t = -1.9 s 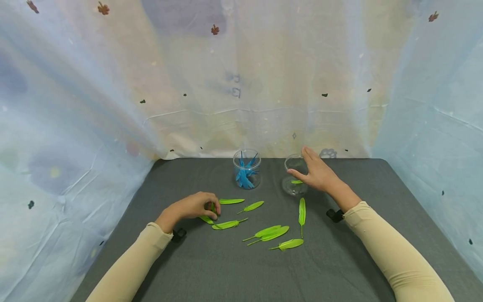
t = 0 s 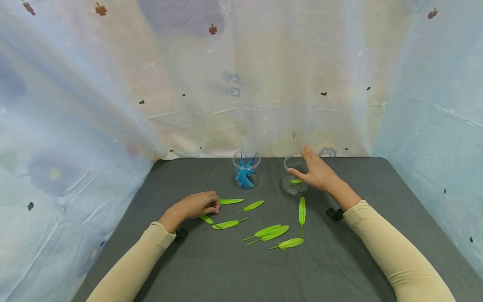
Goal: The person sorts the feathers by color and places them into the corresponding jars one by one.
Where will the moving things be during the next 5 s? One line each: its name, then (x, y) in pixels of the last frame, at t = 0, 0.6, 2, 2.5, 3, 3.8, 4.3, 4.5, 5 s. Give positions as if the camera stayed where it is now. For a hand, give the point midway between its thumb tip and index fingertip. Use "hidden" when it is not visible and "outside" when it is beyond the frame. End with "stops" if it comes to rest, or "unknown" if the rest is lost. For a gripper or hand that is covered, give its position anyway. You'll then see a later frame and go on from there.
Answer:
green feather: hidden hidden (226, 177) (243, 166) (257, 160) (267, 157) (279, 152) (284, 154) (289, 159)
left hand: (214, 213) (218, 203) (226, 171) (235, 158) (247, 151) (259, 143) (268, 141) (273, 143) (278, 149)

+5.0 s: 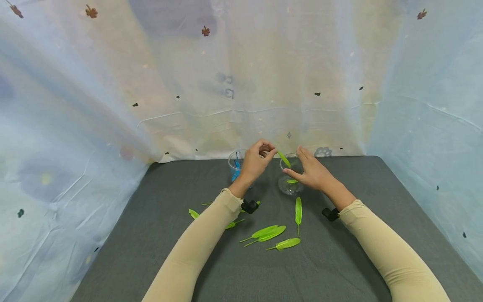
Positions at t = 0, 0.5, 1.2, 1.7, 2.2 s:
green feather: (285, 159) (287, 164) (288, 179) stops
left hand: (273, 150) (277, 155) (279, 163) (268, 175) (248, 182)

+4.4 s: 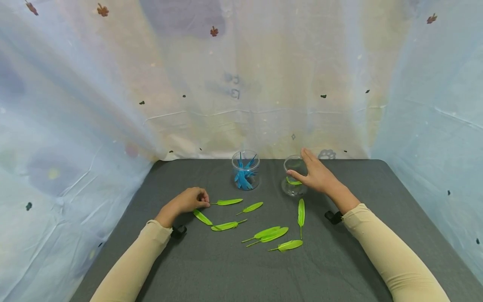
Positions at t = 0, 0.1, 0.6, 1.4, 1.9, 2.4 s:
green feather: (229, 202) (229, 202) (229, 200) (236, 202) (245, 190) hidden
left hand: (205, 206) (205, 206) (205, 204) (214, 191) (222, 179) unknown

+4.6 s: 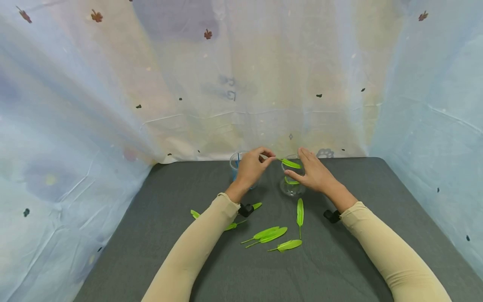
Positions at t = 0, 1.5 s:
green feather: (291, 164) (293, 182)

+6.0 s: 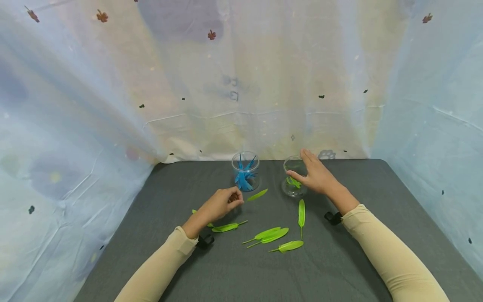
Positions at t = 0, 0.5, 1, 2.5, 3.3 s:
green feather: (257, 195) (262, 182) (265, 175) (286, 164) hidden
left hand: (239, 204) (244, 190) (246, 178) (271, 160) unknown

